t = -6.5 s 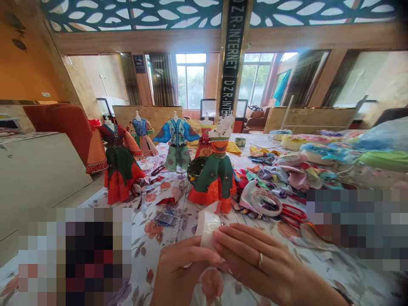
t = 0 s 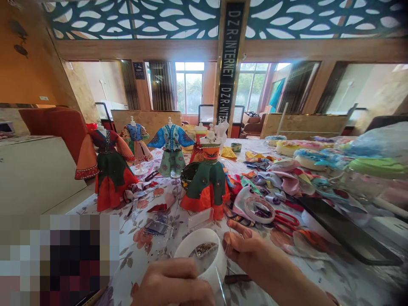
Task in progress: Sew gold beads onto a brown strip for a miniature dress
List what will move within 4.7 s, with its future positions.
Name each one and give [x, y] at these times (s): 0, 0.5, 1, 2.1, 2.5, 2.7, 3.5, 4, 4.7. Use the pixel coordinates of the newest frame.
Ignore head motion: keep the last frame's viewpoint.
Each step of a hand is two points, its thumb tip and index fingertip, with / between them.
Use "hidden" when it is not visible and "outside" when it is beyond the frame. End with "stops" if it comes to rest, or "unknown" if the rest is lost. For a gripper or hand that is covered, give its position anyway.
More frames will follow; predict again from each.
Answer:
white tape roll: hidden [209, 258] [216, 255] [241, 245] [245, 247] [246, 247] [237, 223] [240, 227] [242, 228]
right hand: [227, 240]/[228, 224] [224, 237]/[230, 224] [229, 231]/[235, 221] [242, 226]/[248, 220] [247, 233]/[253, 209] [254, 227]/[256, 208] [279, 183]/[279, 179] [266, 188]/[257, 190] [238, 216]/[235, 208]

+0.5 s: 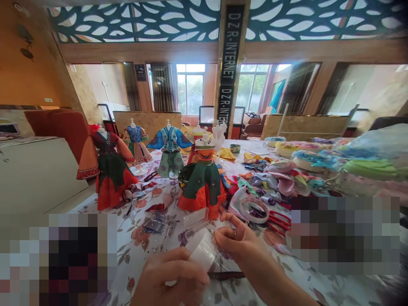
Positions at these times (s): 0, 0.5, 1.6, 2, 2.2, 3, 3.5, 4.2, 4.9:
white tape roll: [200, 254] [207, 251] [231, 242] [235, 245] [235, 245] [231, 223] [234, 227] stops
left hand: [203, 271]/[207, 289] [221, 272]/[217, 295] [233, 243]/[236, 246] [239, 246]/[235, 248] [234, 245]/[229, 248] [256, 245]/[255, 250] [261, 255]/[256, 253] [213, 230]/[217, 231] [187, 246]/[196, 240]
right hand: [215, 235]/[222, 223] [218, 229]/[225, 220] [233, 225]/[237, 219] [236, 231]/[243, 209] [241, 225]/[246, 207] [267, 185]/[269, 181] [255, 189]/[248, 191] [228, 215]/[226, 208] [210, 237]/[208, 226]

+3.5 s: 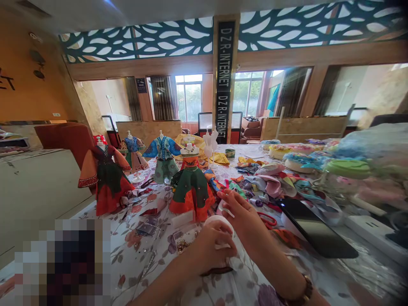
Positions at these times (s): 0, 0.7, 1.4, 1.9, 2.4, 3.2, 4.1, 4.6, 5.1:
left hand: [240, 252]/[236, 251] [192, 229]/[195, 230] [167, 243]/[176, 238] [168, 249]/[179, 242] [167, 248]/[178, 241] [173, 246]/[186, 232] [180, 235]/[181, 237] [176, 227]/[176, 241] [174, 228]/[175, 237]
right hand: [228, 192]/[225, 194] [204, 215]/[204, 209] [188, 235]/[189, 226] [187, 237]/[188, 226] [189, 238]/[188, 226] [193, 230]/[193, 221] [190, 233]/[190, 225] [185, 239]/[184, 229] [187, 237]/[187, 227]

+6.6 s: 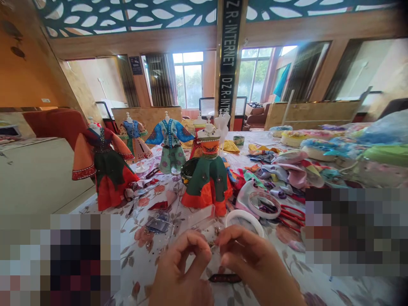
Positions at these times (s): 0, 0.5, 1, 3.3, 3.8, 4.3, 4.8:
left hand: [209, 248]/[206, 257] [214, 261]/[216, 281] [216, 263]/[219, 282] unknown
right hand: [218, 258]/[220, 250] [217, 268]/[223, 276] [225, 262]/[223, 279] [241, 236]/[236, 248] [235, 239]/[240, 246] [238, 243]/[236, 247] [235, 244]/[233, 249]

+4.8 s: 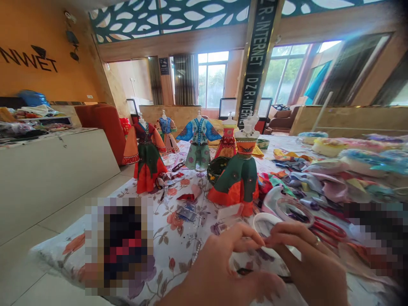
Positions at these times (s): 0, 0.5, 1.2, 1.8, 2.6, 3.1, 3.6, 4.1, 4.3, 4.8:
brown fabric strip: [280, 279] [280, 279] [276, 273] [260, 270] [260, 270] [258, 268] stops
left hand: [284, 287]/[266, 249] [263, 238]/[258, 243] outside/[284, 292] [280, 303]/[280, 289] outside/[276, 290] stops
right hand: [272, 238]/[268, 244] [270, 230]/[277, 242] [271, 239]/[273, 245] [268, 265]/[260, 270] [260, 263]/[257, 269] [257, 261]/[259, 275] [260, 262]/[257, 273] [260, 262]/[257, 274] [261, 263]/[260, 276] [261, 264]/[262, 279]

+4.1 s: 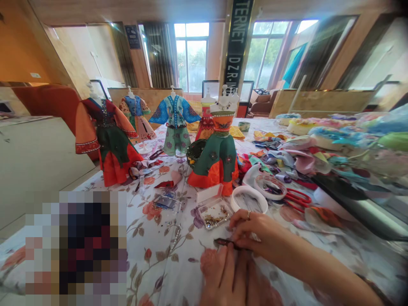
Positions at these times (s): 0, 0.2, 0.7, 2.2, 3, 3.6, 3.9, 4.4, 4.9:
left hand: [252, 278]/[252, 261] [253, 279]/[253, 263] [251, 280]/[251, 263] [245, 281]/[252, 268] [245, 278]/[245, 262] [245, 285]/[250, 267] [243, 283]/[247, 264] stops
right hand: [237, 238]/[235, 250] [238, 239]/[236, 252] [238, 240]/[238, 254] [242, 245]/[239, 255] [255, 253]/[239, 252] [239, 233]/[239, 243] [240, 234]/[240, 244] [239, 236]/[239, 244] [238, 238]/[237, 240]

